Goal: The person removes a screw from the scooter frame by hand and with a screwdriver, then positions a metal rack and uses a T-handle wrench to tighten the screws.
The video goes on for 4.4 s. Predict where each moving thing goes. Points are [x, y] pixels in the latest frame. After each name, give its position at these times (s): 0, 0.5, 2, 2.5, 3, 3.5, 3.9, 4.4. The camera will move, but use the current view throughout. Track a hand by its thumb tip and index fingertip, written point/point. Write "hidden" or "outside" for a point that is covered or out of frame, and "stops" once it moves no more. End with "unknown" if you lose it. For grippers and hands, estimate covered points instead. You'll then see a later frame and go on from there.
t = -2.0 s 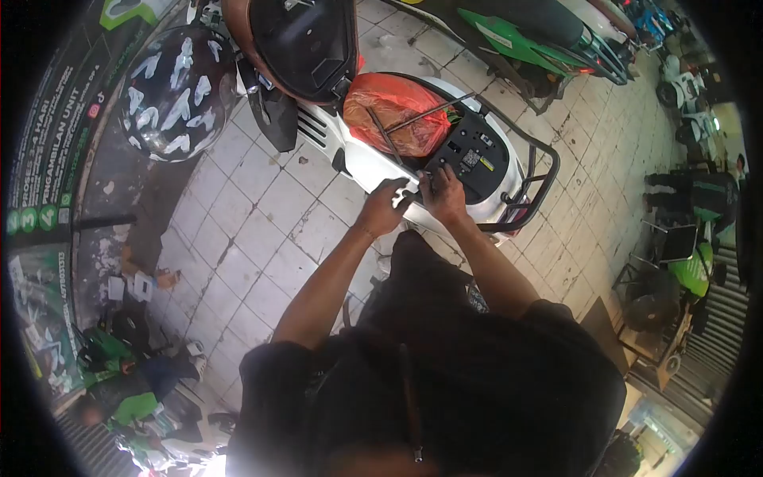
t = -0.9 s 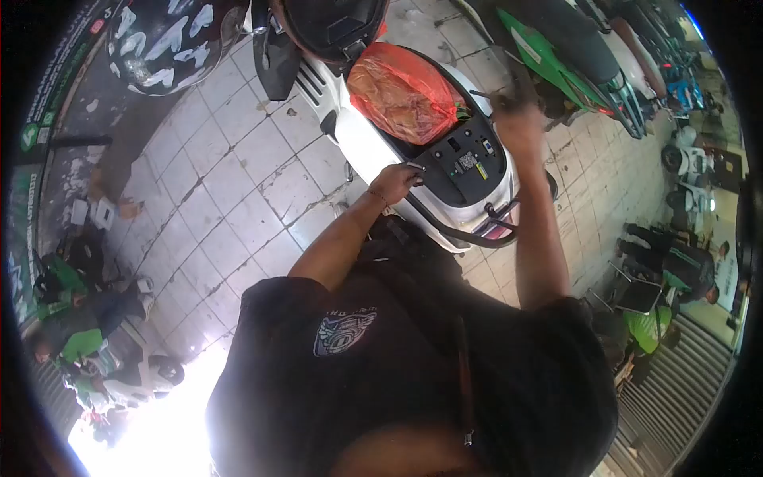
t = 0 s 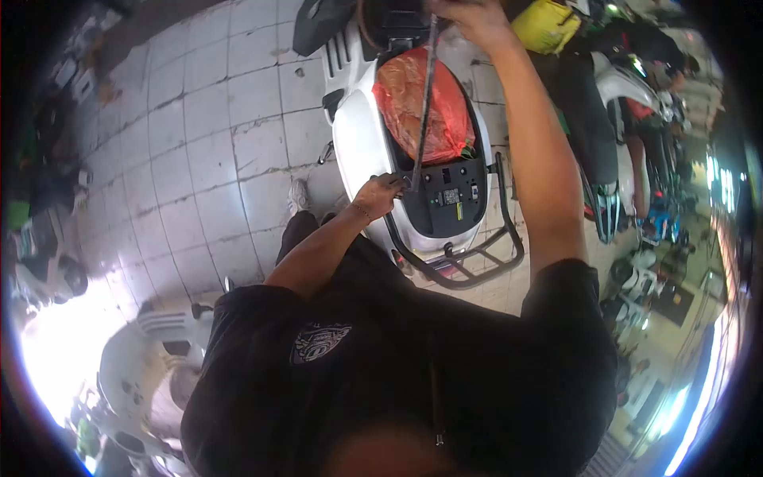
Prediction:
T-handle wrench: [427, 93] hidden [439, 110] [472, 135] [494, 226] [439, 297] [404, 304] [338, 244]

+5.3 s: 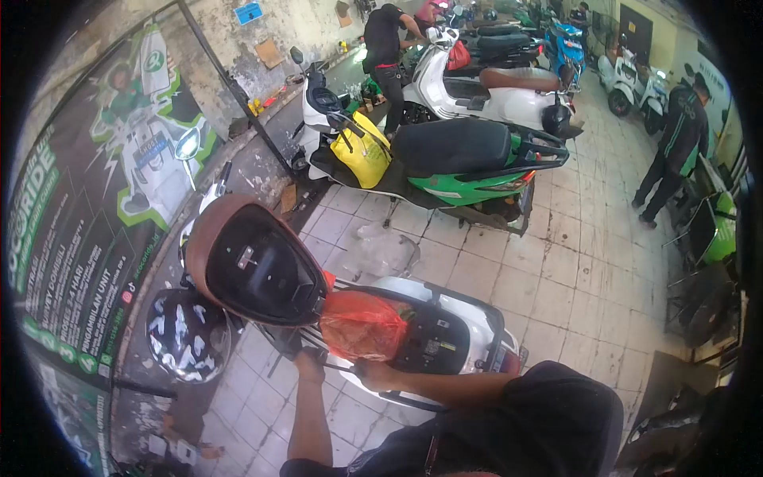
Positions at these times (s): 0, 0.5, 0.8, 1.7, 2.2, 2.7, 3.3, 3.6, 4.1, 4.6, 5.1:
T-handle wrench: [334, 366] [380, 318] [384, 311] [438, 421] [350, 428] [308, 378] [316, 388] [316, 390] [363, 321] [454, 385] [398, 458]
left hand: [309, 341]/[308, 335] [397, 286]/[380, 276] [404, 295]/[389, 281] [424, 402]/[429, 398] [361, 428]/[359, 411] [325, 379]/[325, 369] [353, 373]/[362, 366] [364, 373]/[374, 374] [374, 365]/[374, 360] [382, 374]/[384, 374] [385, 372]/[393, 378]
right hand: [352, 366]/[357, 370] [422, 281]/[433, 269] [396, 269]/[399, 266] [467, 475]/[469, 466] [443, 420]/[450, 412] [342, 380]/[344, 377] [347, 378]/[351, 369] [274, 374]/[268, 357] [370, 280]/[365, 275] [502, 395]/[502, 400] outside

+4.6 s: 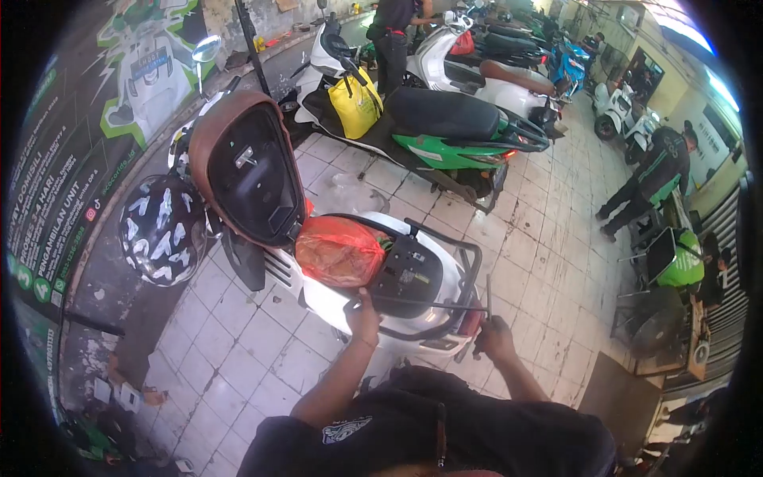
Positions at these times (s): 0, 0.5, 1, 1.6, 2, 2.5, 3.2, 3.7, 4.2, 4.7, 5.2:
T-handle wrench: [435, 304] [377, 378] [295, 287] [312, 265] [395, 256] [407, 340] [288, 321] [291, 328] [389, 255] [412, 328] [354, 347]
left hand: [363, 288]/[363, 292] [368, 285]/[375, 293] [378, 293]/[372, 284] [369, 291]/[363, 276] [365, 298]/[354, 275] [361, 278]/[376, 286] [370, 297]/[359, 292] [371, 300]/[362, 295] [359, 297]/[351, 287] [366, 288]/[377, 291] [369, 301]/[364, 295]
right hand: [483, 315]/[481, 323] [415, 426]/[415, 419] [336, 264]/[339, 259] [297, 262]/[294, 258] [427, 233]/[424, 231] [427, 362]/[432, 359] [359, 307]/[364, 305] [296, 339]/[298, 333] [404, 235]/[409, 231] [433, 341]/[429, 339] [345, 395]/[347, 389]

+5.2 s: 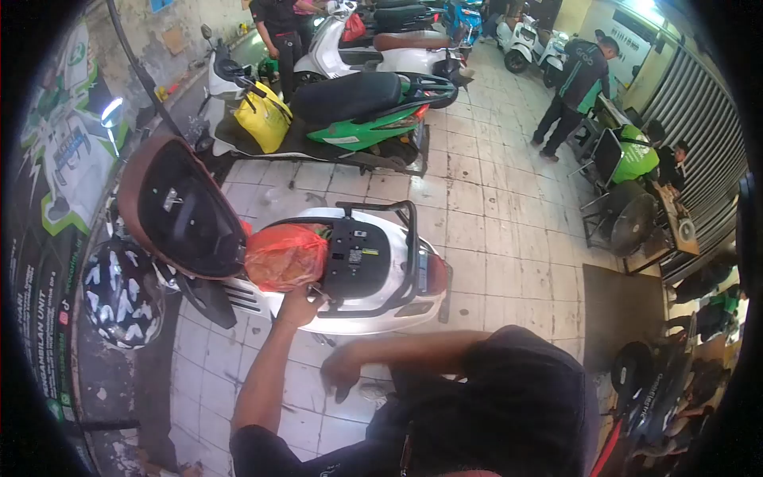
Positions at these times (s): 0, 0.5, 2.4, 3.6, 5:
T-handle wrench: [324, 337] [247, 313] [276, 354] [290, 247] [265, 351]
left hand: [322, 288]/[317, 285] [325, 279]/[317, 265] [316, 282]/[310, 281] [317, 284]/[300, 274] [313, 277]/[307, 286]
right hand: [334, 387]/[335, 381] [265, 300]/[257, 297] [362, 344]/[362, 339] [272, 223]/[276, 218] [335, 362]/[334, 359]

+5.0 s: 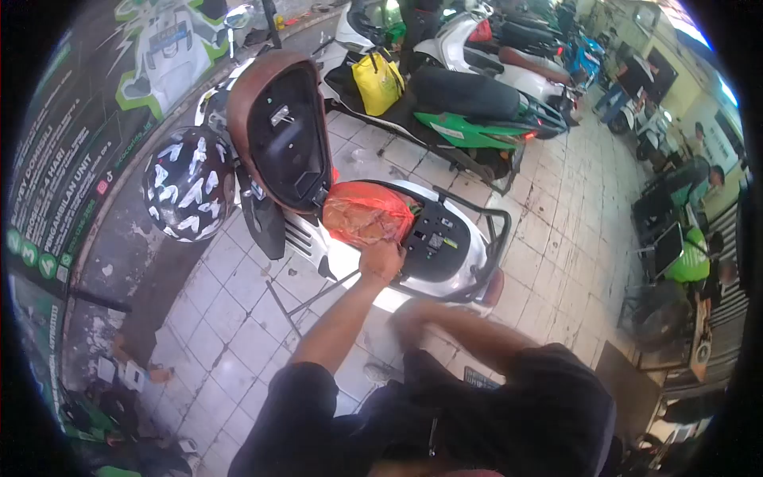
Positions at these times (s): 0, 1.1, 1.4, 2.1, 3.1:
T-handle wrench: [322, 295] [402, 194] [466, 245] [370, 317] [327, 241]
left hand: [402, 244]/[391, 249] [399, 256]/[386, 242] [396, 255]/[396, 244] [415, 254]/[401, 255] [407, 250]/[398, 231]
right hand: [387, 330]/[386, 328] [403, 165]/[395, 142] [509, 236]/[504, 232] [450, 364]/[452, 358] [303, 244]/[310, 247]

